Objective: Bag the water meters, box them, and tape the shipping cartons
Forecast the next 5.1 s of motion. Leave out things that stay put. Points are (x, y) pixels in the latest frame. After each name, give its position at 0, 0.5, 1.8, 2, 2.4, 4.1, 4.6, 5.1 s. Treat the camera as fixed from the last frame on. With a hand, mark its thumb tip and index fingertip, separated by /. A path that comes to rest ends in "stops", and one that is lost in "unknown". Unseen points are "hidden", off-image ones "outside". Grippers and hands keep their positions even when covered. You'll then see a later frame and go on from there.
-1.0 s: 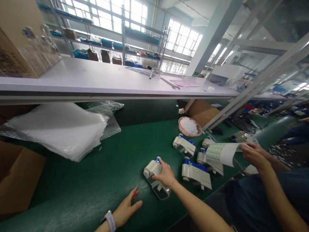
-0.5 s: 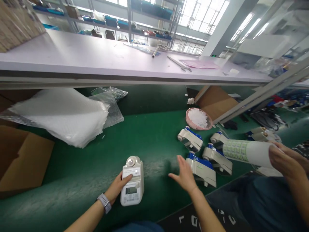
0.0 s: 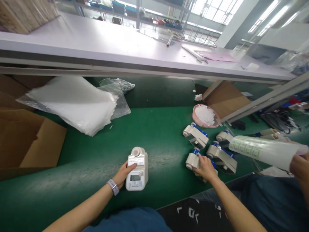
white and blue water meter: (137, 169) (118, 179) (99, 184) (100, 185) (99, 185) hidden hidden hidden
white and blue water meter: (199, 164) (150, 173) (83, 178) stops
white and blue water meter: (196, 136) (196, 136) (192, 136) (186, 145) (156, 170) (108, 173) stops
white and blue water meter: (222, 158) (222, 158) (222, 158) (222, 158) (222, 158) hidden (214, 162) (183, 164)
left hand: (137, 165)/(138, 161) (116, 175)/(118, 169) (100, 176)/(101, 173) stops
right hand: (194, 167)/(198, 154) (152, 162)/(150, 158) (190, 139)/(195, 132) (185, 147)/(189, 139) (157, 163)/(156, 160) unknown

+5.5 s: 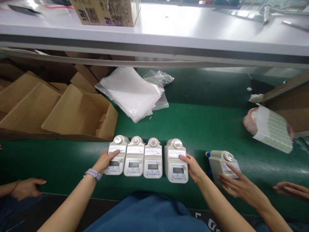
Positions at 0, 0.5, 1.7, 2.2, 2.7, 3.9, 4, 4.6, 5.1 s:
white and blue water meter: (116, 157) (116, 156) (115, 155) (90, 153) (86, 154) (79, 157) (80, 156) stops
white and blue water meter: (135, 157) (135, 157) (135, 157) (135, 157) (135, 157) (135, 157) (135, 157) (94, 156) (95, 161)
white and blue water meter: (153, 159) (153, 159) (153, 159) (153, 159) (153, 159) (115, 158) (116, 157) (108, 167) (111, 168)
white and blue water meter: (176, 161) (139, 157) (139, 157) (139, 157) (139, 157) (139, 157) (139, 157) (138, 157) (136, 161)
white and blue water meter: (225, 169) (225, 169) (191, 162) (160, 162) (155, 162) (155, 162) (155, 162) (155, 158) (153, 163)
left hand: (121, 150)/(120, 148) (120, 151)/(119, 149) (121, 151)/(120, 150) (94, 149)/(96, 149) (79, 175)/(81, 151) (66, 173)/(80, 154) (66, 172)/(80, 154) (96, 181)/(104, 160) (126, 180)/(134, 165)
right hand: (177, 155)/(174, 152) (214, 155)/(215, 144) (193, 154)/(188, 152) (164, 155)/(162, 153) unknown

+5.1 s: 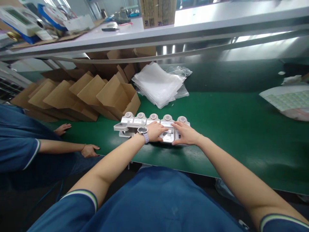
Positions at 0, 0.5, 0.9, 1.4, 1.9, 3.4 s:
white and blue water meter: (139, 124) (139, 124) (139, 124) (140, 122) (147, 129) (147, 129)
white and blue water meter: (153, 126) (156, 124) (156, 124) (156, 124) (152, 126) (165, 130)
white and blue water meter: (167, 129) (168, 128) (168, 129) (182, 128) stops
left hand: (162, 138)/(167, 129) (167, 143)/(172, 129) (167, 138)/(174, 124) (157, 134)/(157, 122) (132, 128)/(129, 119) (126, 121)/(131, 120)
right hand: (173, 144)/(171, 124) (187, 142)/(185, 137) (187, 139)/(184, 135) (174, 146)/(177, 130) (153, 149)/(150, 136) (183, 125)/(188, 131)

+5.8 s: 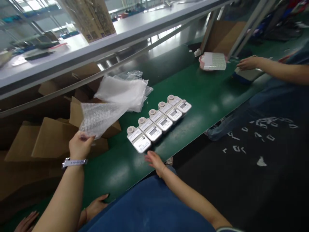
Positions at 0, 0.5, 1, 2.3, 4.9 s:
white and blue water meter: (139, 140) (136, 138) (133, 142) (154, 154) (124, 158)
bubble wrap bag: (100, 118) (111, 165) (102, 167) (115, 159) (119, 167)
left hand: (95, 135)/(91, 136) (117, 182)/(110, 190) (91, 178)/(96, 178) (124, 144)/(129, 146) (112, 174)/(113, 170)
right hand: (151, 149)/(148, 148) (130, 154)/(137, 137) (131, 155)/(129, 138) (151, 160)/(157, 148) (123, 157)/(132, 153)

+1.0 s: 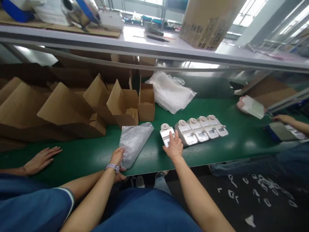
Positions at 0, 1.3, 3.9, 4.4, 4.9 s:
white and blue water meter: (168, 136) (188, 156) (152, 145) (159, 144) (174, 85)
bubble wrap bag: (134, 143) (151, 142) (149, 150) (158, 143) (173, 87)
left hand: (125, 147)/(125, 149) (167, 135)/(167, 138) (143, 153)/(140, 150) (156, 152)/(143, 142) (150, 111)/(153, 109)
right hand: (164, 147)/(171, 132) (199, 160)/(196, 153) (159, 144)/(161, 145) (165, 138)/(158, 142) (178, 87)/(176, 82)

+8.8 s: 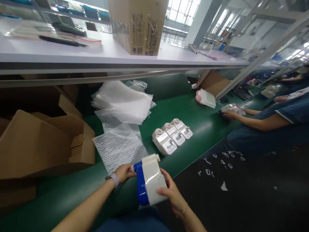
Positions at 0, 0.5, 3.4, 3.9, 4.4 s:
white and blue water meter: (151, 180) (143, 197) (118, 171) stops
bubble wrap bag: (121, 151) (120, 158) hidden hidden (128, 180)
left hand: (137, 174)/(131, 173) (132, 163)/(133, 166) unknown
right hand: (159, 191)/(161, 170) (148, 207)/(158, 182) (171, 132)/(169, 128) (169, 136)/(172, 125) (168, 138)/(168, 129)

